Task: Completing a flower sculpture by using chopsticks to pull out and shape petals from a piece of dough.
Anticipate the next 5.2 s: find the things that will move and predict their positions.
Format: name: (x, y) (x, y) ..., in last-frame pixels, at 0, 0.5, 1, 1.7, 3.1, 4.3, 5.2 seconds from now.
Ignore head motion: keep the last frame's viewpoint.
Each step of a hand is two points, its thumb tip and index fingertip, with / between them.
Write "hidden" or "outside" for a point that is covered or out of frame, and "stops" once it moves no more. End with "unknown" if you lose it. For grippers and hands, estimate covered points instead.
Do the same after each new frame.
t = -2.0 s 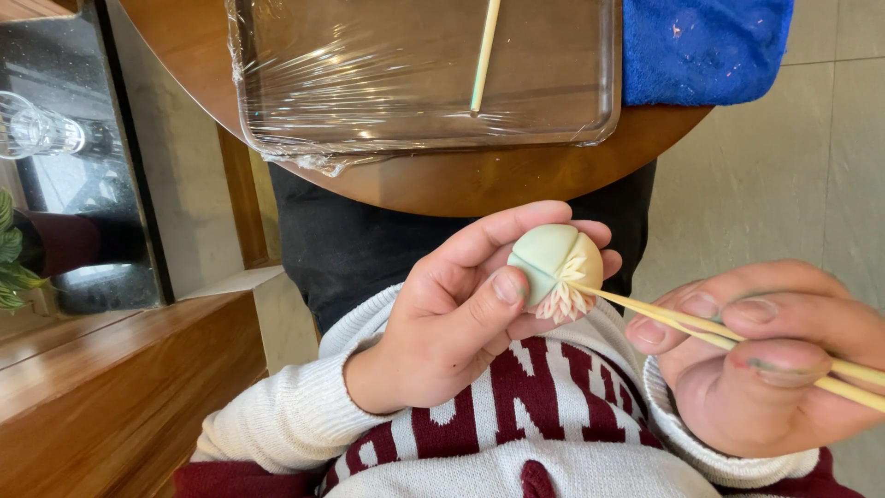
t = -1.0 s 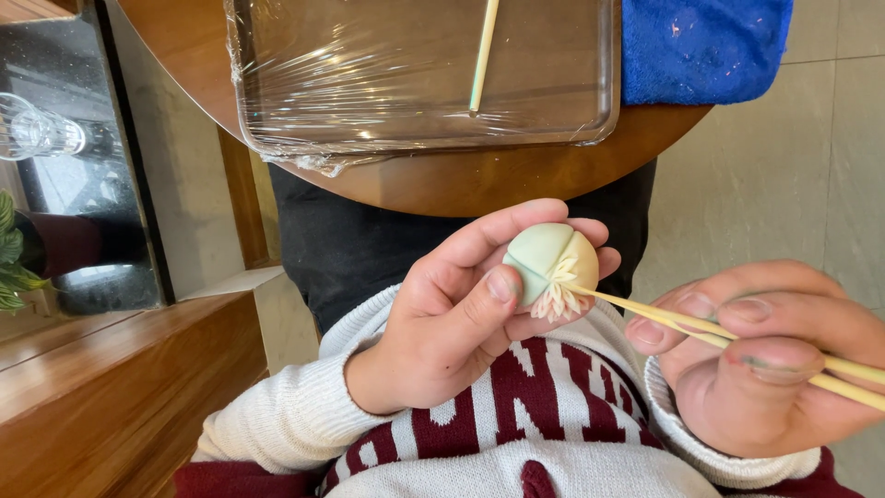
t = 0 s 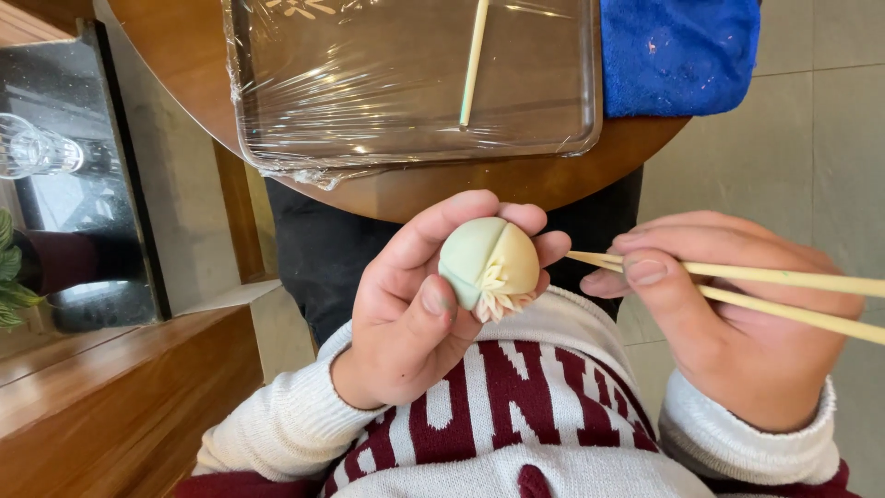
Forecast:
green and yellow dough flower ball: (489, 266) (514, 252) (523, 260) (522, 263) (530, 282) (526, 277) (532, 272)
pair of pointed bamboo chopsticks: (733, 285) (736, 308) (721, 309) (714, 311) (715, 322) (722, 327) (829, 107)
left hand: (436, 283)/(481, 207) (477, 286)/(492, 201) (492, 295)/(502, 210) (492, 300)/(506, 216) (492, 316)/(511, 232) (493, 321)/(504, 230) (475, 272)/(532, 211)
right hand: (634, 246)/(636, 243) (794, 312)/(774, 318) (785, 306)/(740, 289) (761, 300)/(720, 288) (776, 306)/(727, 295) (787, 323)/(736, 295) (817, 64)/(787, 76)

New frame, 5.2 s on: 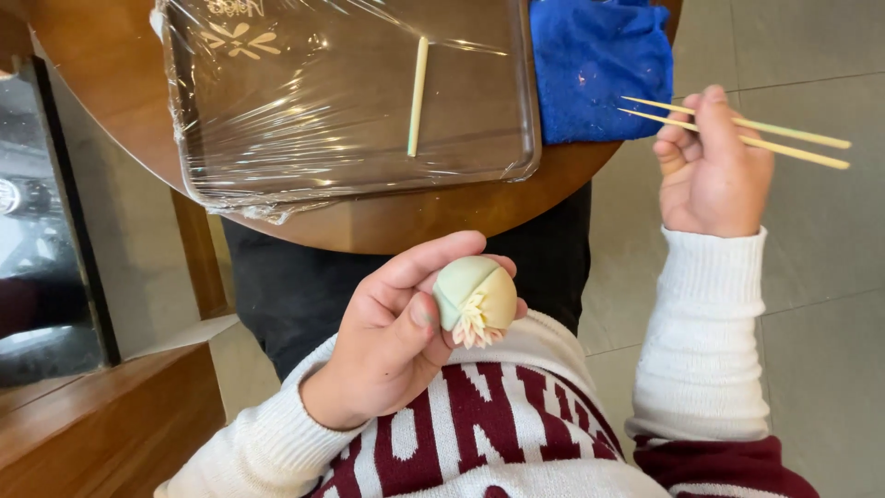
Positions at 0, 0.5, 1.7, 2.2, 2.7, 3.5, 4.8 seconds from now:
green and yellow dough flower ball: (476, 297) (488, 298) (465, 322) (467, 324) (472, 323) (474, 324) (469, 313)
pair of pointed bamboo chopsticks: (736, 130) (741, 167) (652, 376) (642, 398) (638, 397) (634, 400) (665, 391)
left hand: (420, 301)/(473, 238) (435, 296)/(480, 248) (425, 303)/(462, 276) (426, 309)/(458, 279) (430, 313)/(462, 274) (435, 315)/(461, 280) (420, 307)/(450, 270)
right hand: (722, 93)/(699, 103) (727, 129)/(719, 129) (709, 390)/(687, 367) (695, 420)/(666, 380) (716, 431)/(666, 382) (702, 431)/(650, 378) (729, 411)/(703, 381)

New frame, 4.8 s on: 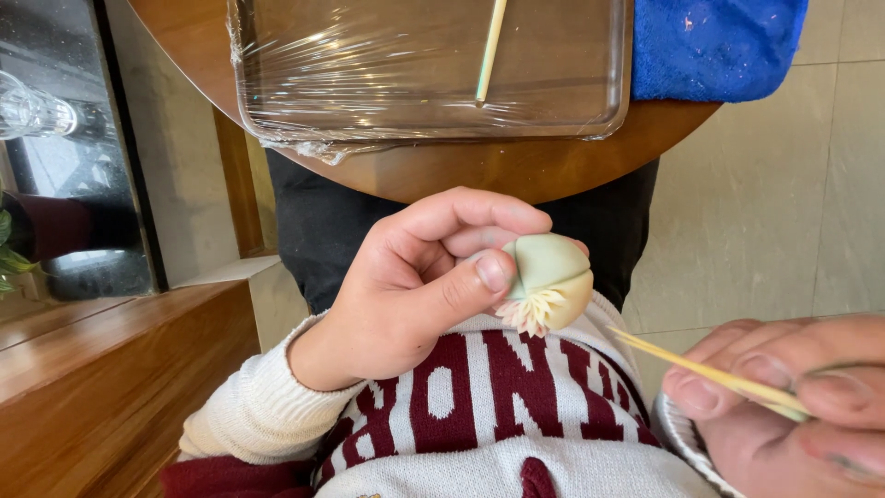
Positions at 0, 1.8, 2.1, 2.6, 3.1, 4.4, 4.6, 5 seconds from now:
green and yellow dough flower ball: (549, 281) (562, 275) (562, 275) (562, 281) (563, 291) (567, 308) (566, 307) (565, 298)
pair of pointed bamboo chopsticks: (761, 393) (749, 343) (749, 343) (748, 345) (745, 348) (751, 351) (751, 351) (753, 344)
left hand: (494, 269)/(529, 232) (517, 295)/(540, 227) (517, 298)/(540, 229) (514, 304)/(541, 234) (515, 314)/(543, 243) (521, 330)/(551, 255) stops
right hand: (843, 426)/(814, 389) (743, 343)/(776, 346) (800, 350)/(789, 333) (807, 352)/(791, 341) (791, 349)/(800, 341) (801, 338)/(788, 323) (787, 342)/(781, 321) (787, 337)/(800, 325)

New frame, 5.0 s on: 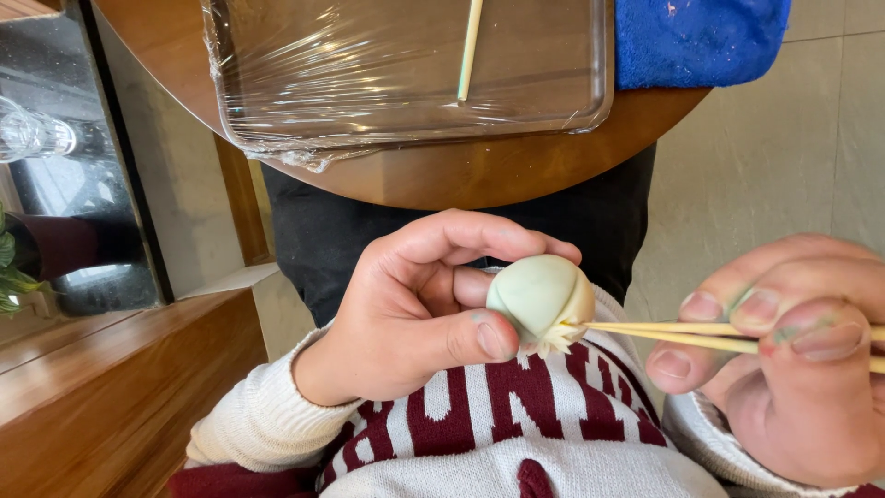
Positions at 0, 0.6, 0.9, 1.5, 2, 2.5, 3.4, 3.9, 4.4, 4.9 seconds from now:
green and yellow dough flower ball: (541, 300) (537, 296) (536, 292) (539, 273) (544, 286) (544, 286) (540, 290) (537, 281) stops
pair of pointed bamboo chopsticks: (740, 338) (741, 338) (741, 340) (746, 347) (737, 354) (734, 355) (743, 362) (746, 351) (742, 346) (736, 343)
left hand: (498, 330)/(524, 251) (496, 332)/(517, 247) (495, 327)/(513, 244) (489, 284)/(528, 215) (498, 304)/(533, 232) (501, 307)/(532, 234) (491, 313)/(527, 233) (498, 319)/(526, 214) (502, 325)/(526, 211) (503, 327)/(526, 214)
right hand: (775, 330)/(785, 317) (698, 325)/(765, 325) (740, 333)/(796, 325) (699, 329)/(802, 324) (662, 327)/(786, 326) (658, 322)/(799, 327) (702, 365)/(805, 339) (751, 359)/(807, 353) (773, 365)/(789, 366) (800, 358)/(778, 341)

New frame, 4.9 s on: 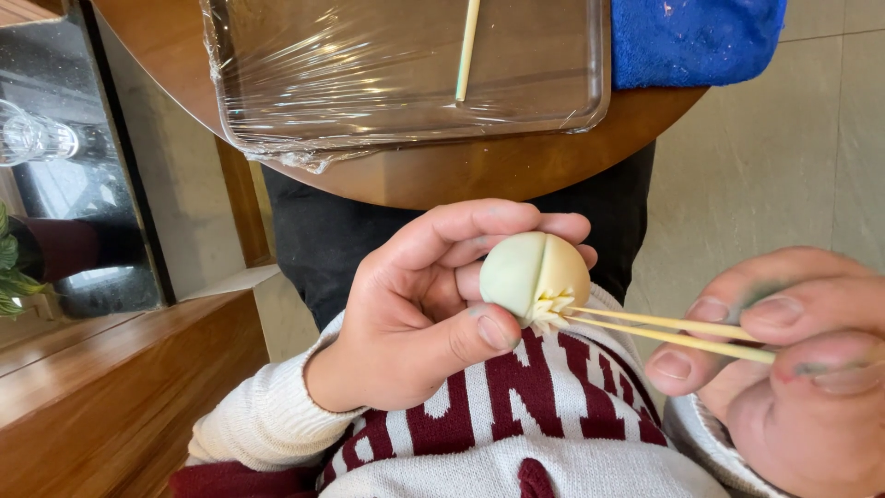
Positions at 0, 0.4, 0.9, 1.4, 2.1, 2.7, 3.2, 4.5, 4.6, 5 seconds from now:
green and yellow dough flower ball: (535, 279) (533, 279) (534, 280) (535, 289) (537, 296) (538, 288) (535, 281) (517, 250) (517, 246) (519, 242)
pair of pointed bamboo chopsticks: (733, 340) (729, 337) (728, 335) (728, 334) (730, 334) (734, 329) (736, 339) (853, 94) outside (749, 176)
left hand: (500, 325)/(523, 212) (501, 329)/(522, 211) (499, 326)/(523, 213) (495, 336)/(526, 223) (497, 342)/(528, 228) (504, 339)/(526, 232) (508, 335)/(517, 230) (470, 242)/(525, 187) (474, 246)/(519, 182) (487, 252)/(514, 182)
right hand: (797, 355)/(775, 338) (786, 351)/(783, 343) (787, 342)/(778, 328) (787, 326)/(768, 312) (784, 322)/(762, 309) (792, 319)/(770, 311) (677, 307)/(757, 308) (862, 42)/(825, 56) outside/(857, 68) (732, 109)/(750, 103)

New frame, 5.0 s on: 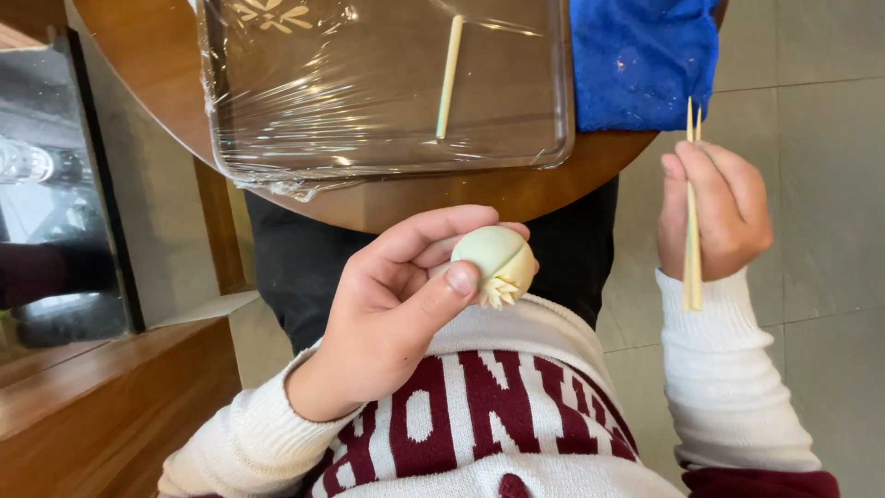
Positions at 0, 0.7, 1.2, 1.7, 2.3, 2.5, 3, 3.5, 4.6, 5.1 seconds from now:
green and yellow dough flower ball: (494, 264) (495, 298) (491, 301) (492, 302) (492, 303) (493, 303) (495, 304) (490, 297) (499, 290) (499, 290)
pair of pointed bamboo chopsticks: (693, 208) (675, 369) (657, 390) (653, 390) (647, 387) (647, 387) (645, 387) (706, 362) (667, 346) (663, 343)
left hand: (466, 273)/(489, 211) (465, 299)/(493, 249) (466, 305)/(492, 256) (467, 303)/(493, 256) (466, 305)/(493, 259) (466, 303)/(493, 257) (464, 299)/(497, 259) (457, 296)/(486, 252) (476, 315)/(484, 254) (477, 319)/(485, 255)
right hand: (675, 150)/(689, 146) (748, 396)/(707, 364) (740, 428)/(694, 370) (726, 419)/(686, 366) (713, 423)/(672, 363) (714, 421)/(673, 362) (719, 426)/(671, 362) (775, 379)/(755, 350) (730, 343)/(687, 328) (730, 337)/(689, 309)

